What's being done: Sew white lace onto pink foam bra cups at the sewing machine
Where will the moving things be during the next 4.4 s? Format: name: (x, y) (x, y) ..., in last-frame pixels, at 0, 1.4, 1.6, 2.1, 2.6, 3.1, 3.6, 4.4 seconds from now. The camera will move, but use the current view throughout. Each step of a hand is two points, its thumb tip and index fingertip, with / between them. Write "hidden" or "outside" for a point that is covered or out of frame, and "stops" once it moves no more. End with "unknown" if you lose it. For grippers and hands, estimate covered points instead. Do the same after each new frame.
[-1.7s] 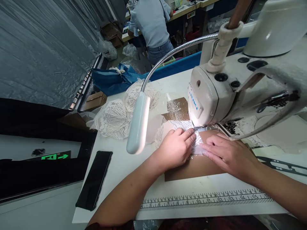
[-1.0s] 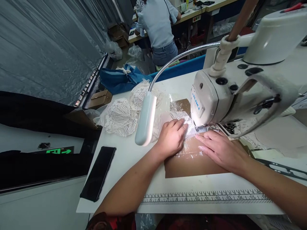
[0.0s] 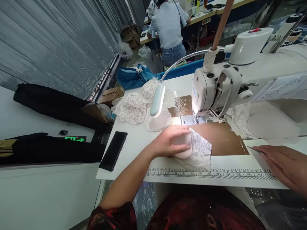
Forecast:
white lace bra with pink foam cups: (185, 141) (181, 148) (181, 150) (182, 151) (182, 153) (183, 147) (185, 146) (185, 151)
small black thread snips: hidden (200, 137) (199, 137) (198, 137) (198, 138) (209, 138) (208, 135) (205, 130)
left hand: (190, 150)/(193, 134) (197, 142)/(194, 146) (198, 144)/(191, 149) (198, 146)/(190, 148) (196, 149)/(194, 146) (176, 151)/(177, 143) (190, 142)/(189, 145) (196, 148)/(196, 150)

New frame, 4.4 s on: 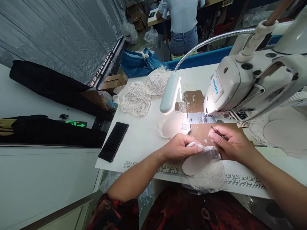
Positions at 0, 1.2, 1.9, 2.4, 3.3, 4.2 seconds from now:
white lace bra with pink foam cups: (192, 152) (189, 142) (202, 148) (203, 152) (204, 154) (208, 157)
small black thread snips: (219, 134) hidden (204, 132) (208, 130) (199, 128) (206, 133)
left hand: (206, 151)/(204, 152) (182, 124)/(180, 115) (185, 128)/(184, 125) (197, 139)/(194, 136) (200, 138)/(199, 140) (194, 139)/(193, 133)

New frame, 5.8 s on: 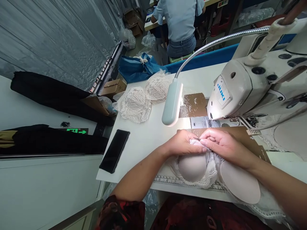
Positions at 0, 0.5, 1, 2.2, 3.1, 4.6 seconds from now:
white lace bra with pink foam cups: (216, 170) (214, 167) (168, 143) (145, 98) stops
white lace bra with pink foam cups: (292, 138) (292, 138) (292, 138) outside outside (171, 167)
small black thread snips: (204, 139) (255, 159) (184, 134) outside (270, 161) (279, 172)
left hand: (210, 153)/(199, 152) (187, 125)/(196, 134) (147, 136)/(140, 138) outside outside (163, 138)/(156, 128)
right hand: (201, 139)/(202, 144) (241, 160)/(240, 155) (178, 136)/(171, 132) outside (289, 168)/(281, 163) (199, 162)/(201, 162)

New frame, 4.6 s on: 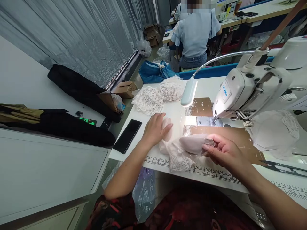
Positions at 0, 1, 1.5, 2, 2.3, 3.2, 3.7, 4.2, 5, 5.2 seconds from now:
white lace bra with pink foam cups: (178, 147) (192, 153) (186, 158) (181, 162) (188, 157) (201, 155) (201, 147) (193, 148) (192, 146) (194, 147)
left hand: (173, 125)/(167, 119) (199, 195)/(202, 149) unknown
right hand: (202, 143)/(203, 147) (207, 167)/(213, 178) unknown

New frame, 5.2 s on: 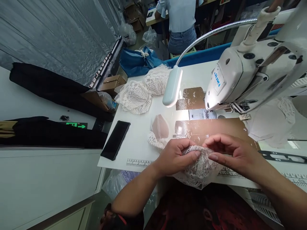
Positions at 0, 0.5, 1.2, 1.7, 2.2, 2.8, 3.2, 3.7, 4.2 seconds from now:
white lace bra with pink foam cups: (185, 155) (187, 149) (180, 125) (180, 123) (178, 121) (178, 123) (172, 132) (182, 152) (213, 146)
left hand: (203, 154)/(198, 157) (209, 145)/(201, 148) (216, 132)/(211, 135) (207, 123)/(209, 123) (204, 120)/(206, 119) (199, 122)/(199, 114) (145, 125)/(146, 129) (176, 137)/(183, 137) (181, 154)/(183, 131)
right hand: (205, 155)/(205, 153) (210, 148)/(212, 152) (220, 128)/(211, 132) (224, 126)/(209, 121) (222, 126)/(208, 121) (217, 126)/(207, 121) (211, 131)/(204, 125) (196, 165)/(185, 150) (223, 175)/(217, 176)

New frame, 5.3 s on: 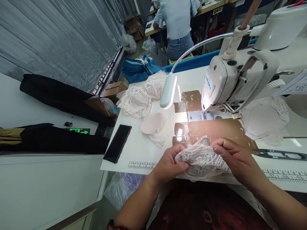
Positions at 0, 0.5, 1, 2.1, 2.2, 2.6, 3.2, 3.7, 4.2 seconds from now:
white lace bra with pink foam cups: (189, 153) (189, 151) (188, 149) (168, 123) (171, 124) (175, 126) (176, 120) (173, 119) (181, 140)
left hand: (192, 166)/(186, 160) (197, 166)/(196, 141) (204, 157)/(203, 154) (185, 118)/(184, 125) (197, 125)/(197, 130) (207, 129)/(206, 130) (202, 123)/(204, 120) (198, 120)/(201, 114) (196, 132)/(200, 124)
right hand: (215, 147)/(213, 153) (203, 158)/(203, 162) (209, 148)/(211, 154) (226, 130)/(222, 133) (221, 128)/(215, 131) (216, 130)/(209, 132) (219, 124)/(204, 120) (220, 129)/(205, 123) (213, 135)/(203, 134)

